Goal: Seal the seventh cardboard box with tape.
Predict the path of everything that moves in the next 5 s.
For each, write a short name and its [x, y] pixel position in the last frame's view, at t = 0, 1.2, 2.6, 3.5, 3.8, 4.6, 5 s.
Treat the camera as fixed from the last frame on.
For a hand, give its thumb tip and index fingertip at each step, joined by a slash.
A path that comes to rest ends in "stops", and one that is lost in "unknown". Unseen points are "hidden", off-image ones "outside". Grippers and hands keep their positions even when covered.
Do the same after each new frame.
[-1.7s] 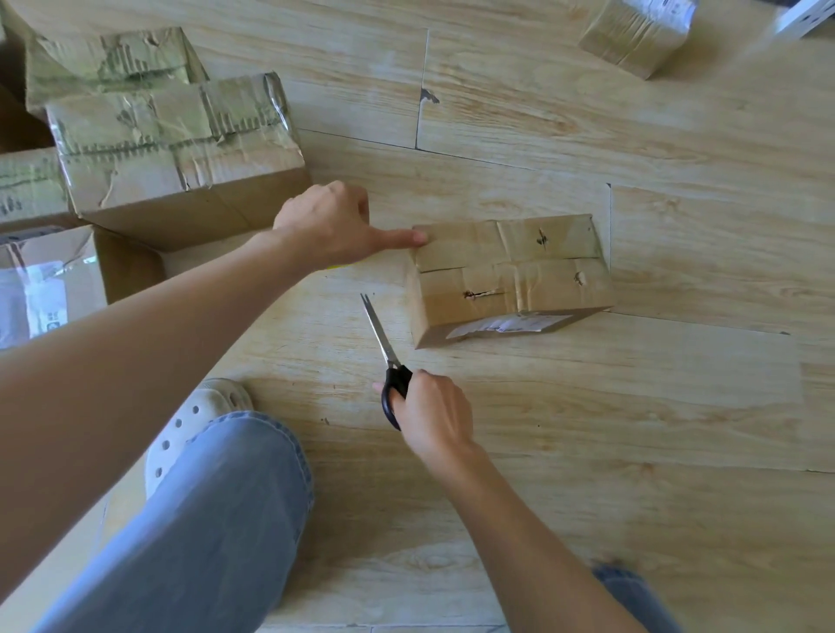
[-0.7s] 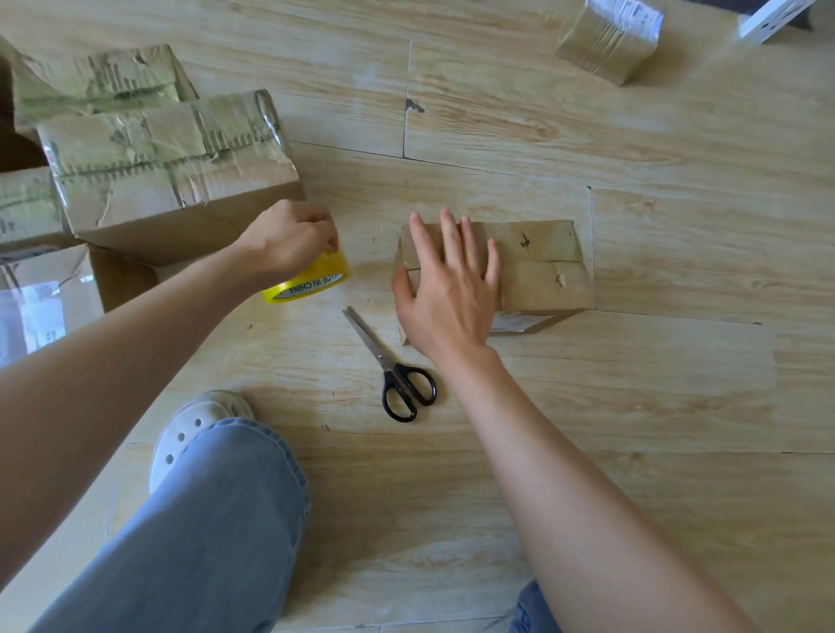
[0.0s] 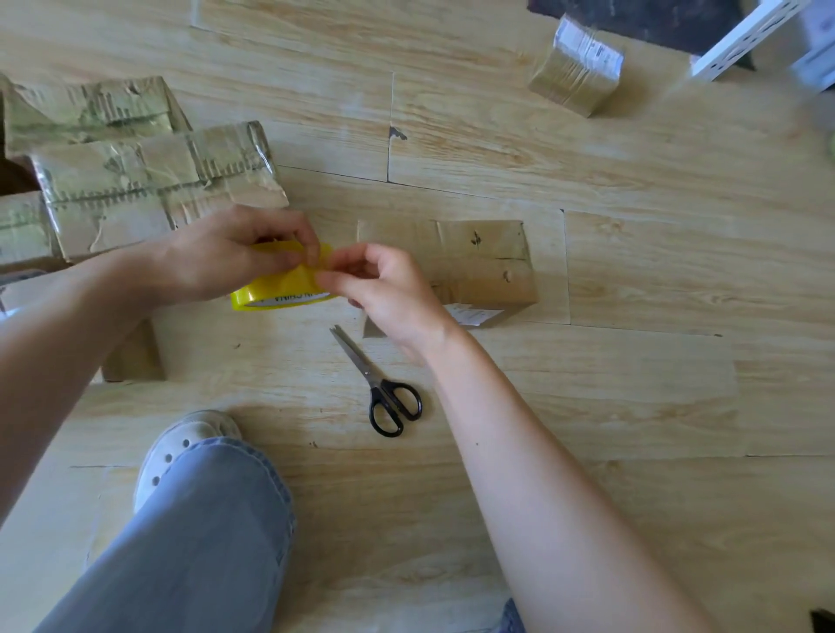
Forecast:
yellow roll of packing tape: [282, 278] [314, 311] [283, 309] [301, 310] [297, 319] [292, 334] [294, 335]
black-handled scissors: [377, 384] [377, 384] [377, 384] [377, 384] [365, 373] [394, 409] [370, 409]
left hand: [303, 261]/[323, 265] [362, 287]/[327, 310] [336, 285]/[301, 298] [343, 289]/[308, 301] [346, 296]/[347, 283] [345, 309]/[337, 304] [330, 314]/[351, 308]
right hand: [318, 280]/[326, 263] [455, 269]/[455, 271] [535, 286]/[527, 276] [384, 295]/[405, 247] [375, 378]/[375, 364] [370, 443]/[411, 434] [348, 426]/[382, 438]

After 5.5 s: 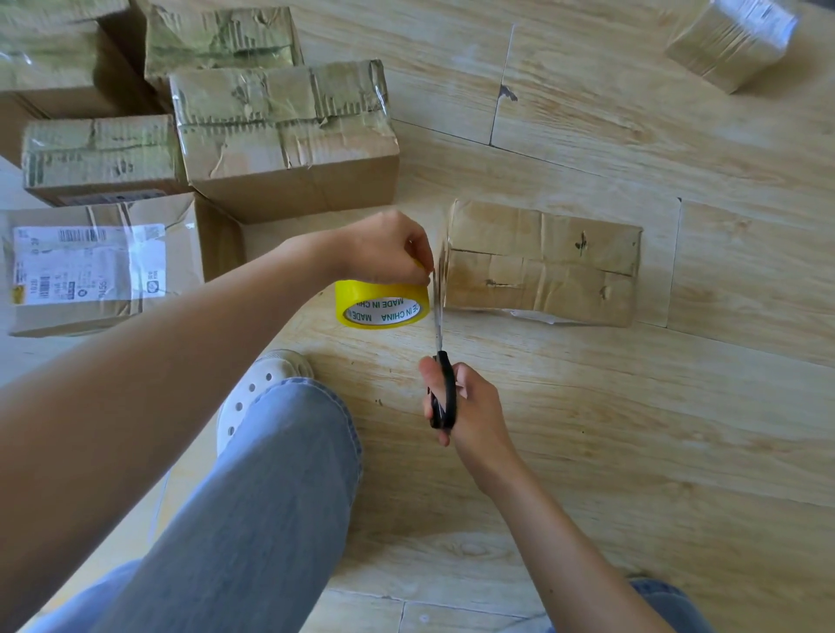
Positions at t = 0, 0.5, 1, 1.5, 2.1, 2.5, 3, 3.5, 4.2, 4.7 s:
yellow roll of packing tape: [382, 298] [376, 294] [350, 290] [362, 284] [358, 280] [378, 258] [395, 250] [381, 254] [394, 252] [402, 250]
black-handled scissors: [441, 354] [442, 348] [458, 349] [446, 374] [454, 365] stops
left hand: [425, 273]/[433, 267] [425, 264]/[422, 263] [464, 238]/[398, 271] [478, 253]/[400, 263] [397, 228]/[410, 244] [409, 233]/[434, 223] [430, 254]/[378, 257] [431, 240]/[365, 250] [450, 244]/[385, 251] [460, 240]/[392, 246]
right hand: [419, 360]/[428, 392] [419, 362]/[446, 393] [429, 364]/[462, 391] [453, 379]/[470, 374] [477, 312]/[480, 308] [431, 232]/[428, 236] [469, 230]/[462, 242] [562, 246]/[552, 255] [553, 264]/[565, 272] [527, 252]/[571, 202]

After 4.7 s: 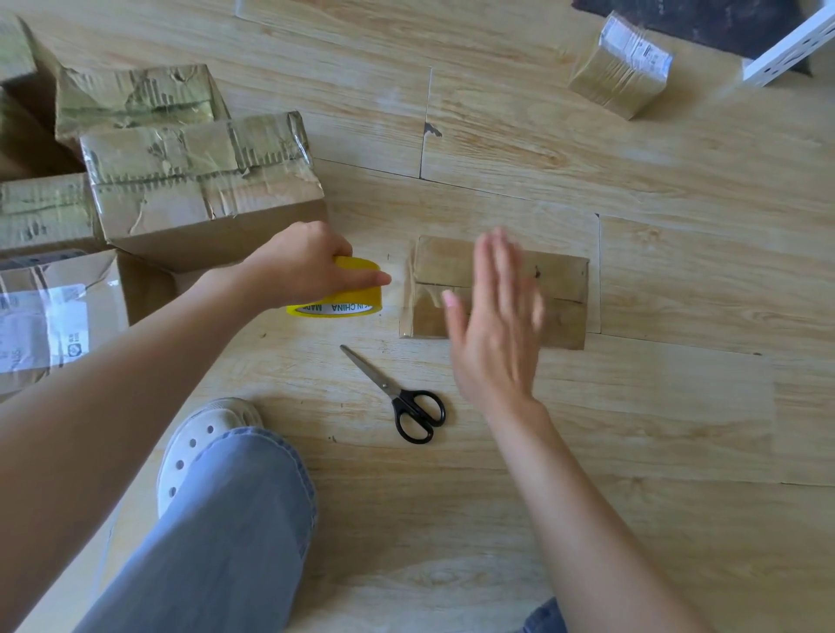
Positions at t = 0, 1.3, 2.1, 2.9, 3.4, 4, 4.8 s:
medium rectangular cardboard box: [496, 292] [470, 282] [509, 294] [511, 291] [484, 279] [496, 288] [499, 300]
yellow roll of packing tape: [335, 288] [319, 226] [346, 262] [385, 287] [370, 239] [335, 219] [317, 205]
left hand: [390, 275]/[326, 285] [370, 225]/[329, 222] [399, 252]/[351, 255] [432, 281]/[381, 279] [370, 219]/[351, 228] [399, 219]/[329, 198] [391, 192]/[330, 186]
right hand: [452, 282]/[487, 232] [452, 328]/[506, 203] [524, 355]/[569, 221] [501, 333]/[512, 216] [440, 328]/[485, 194] [504, 358]/[554, 228] [529, 358]/[574, 235]

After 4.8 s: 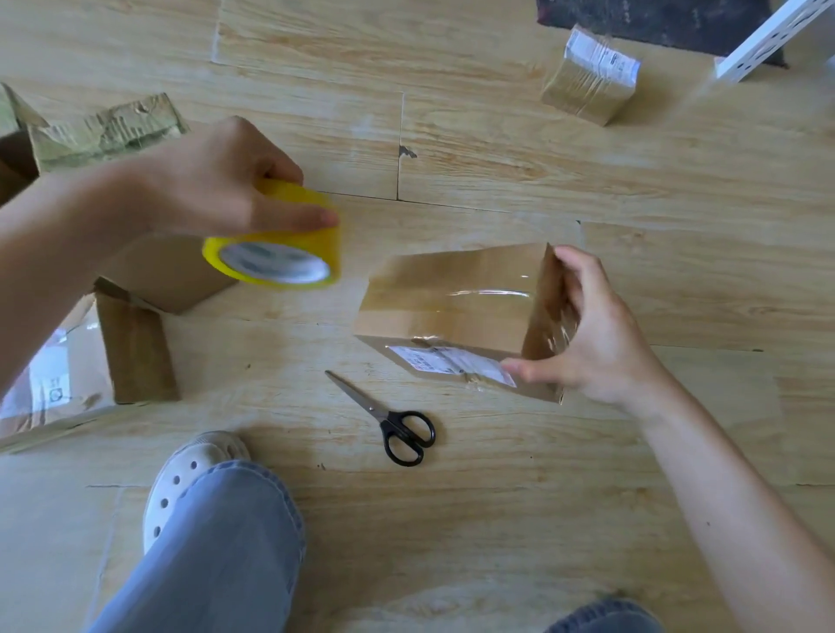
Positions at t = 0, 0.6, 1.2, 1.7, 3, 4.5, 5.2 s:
medium rectangular cardboard box: [467, 317] [476, 325] [476, 327] [473, 323] [458, 278] [486, 306] [430, 296]
yellow roll of packing tape: [274, 239] [322, 281] [290, 277] [312, 296] [269, 209] [344, 284] [292, 221]
left hand: [339, 222]/[291, 218] [371, 267]/[319, 277] [341, 268]/[311, 274] [362, 289]/[315, 293] [337, 209]/[265, 205] [404, 284]/[339, 275] [383, 219]/[377, 193]
right hand: [499, 374]/[538, 248] [529, 397]/[556, 296] [522, 400]/[555, 303] [517, 398]/[571, 285] [473, 326]/[522, 197] [416, 342]/[461, 199] [456, 349]/[501, 232]

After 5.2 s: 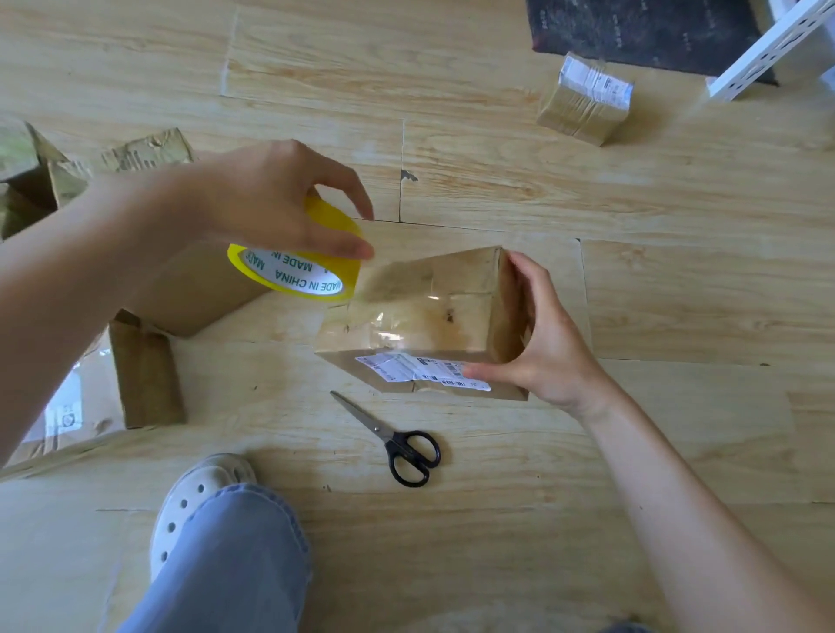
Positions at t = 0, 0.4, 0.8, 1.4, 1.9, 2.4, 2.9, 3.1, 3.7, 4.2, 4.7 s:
medium rectangular cardboard box: [431, 321] [439, 309] [455, 318] stops
yellow roll of packing tape: [298, 252] [361, 289] [393, 295] [396, 294] [397, 295] [394, 293] [372, 270] [371, 262] [380, 268] [385, 255] [375, 241]
black-handled scissors: [391, 437] [391, 437] [391, 437] [418, 436] [501, 360] [497, 348] [462, 418] [433, 467] [409, 455] stops
left hand: [384, 249]/[379, 222] [440, 272]/[431, 267] [462, 267]/[450, 261] [466, 266]/[457, 253] [464, 264]/[451, 259] [453, 259]/[448, 260] [409, 217]/[399, 215] [402, 234]/[399, 209] [417, 254]/[418, 219] [410, 268]/[409, 212] [389, 280]/[387, 250]
right hand: [458, 371]/[500, 255] [481, 357]/[518, 275] [423, 433]/[441, 414] [422, 468]/[430, 454] [514, 366]/[473, 402] [486, 352]/[490, 386] [444, 440]/[480, 438] [437, 468]/[454, 451] [466, 325]/[471, 333] [444, 244]/[441, 255] [415, 245]/[431, 269]

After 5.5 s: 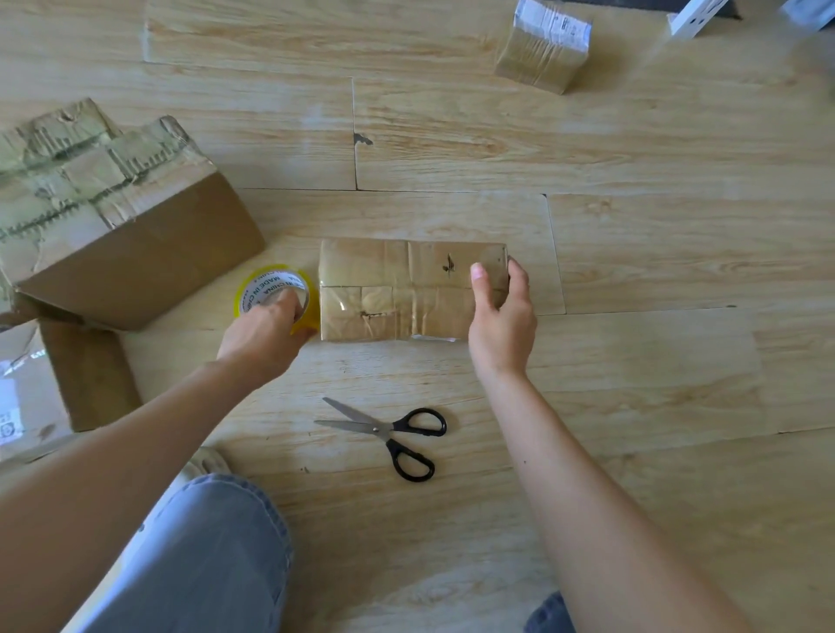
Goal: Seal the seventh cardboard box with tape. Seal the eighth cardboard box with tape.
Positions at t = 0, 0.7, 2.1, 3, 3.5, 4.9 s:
medium rectangular cardboard box: [412, 290] [424, 238] [281, 108] stops
yellow roll of packing tape: [275, 299] [283, 314] [283, 314] [283, 314] [283, 314] hidden
small cardboard box with white label: [544, 46] [544, 46] [544, 46] [544, 46] [544, 46] outside
left hand: [307, 319]/[291, 320] [302, 230]/[328, 221] [260, 89]/[251, 96] outside outside outside
right hand: [480, 263]/[505, 257] [527, 227]/[511, 233] [443, 39]/[458, 70] outside outside outside

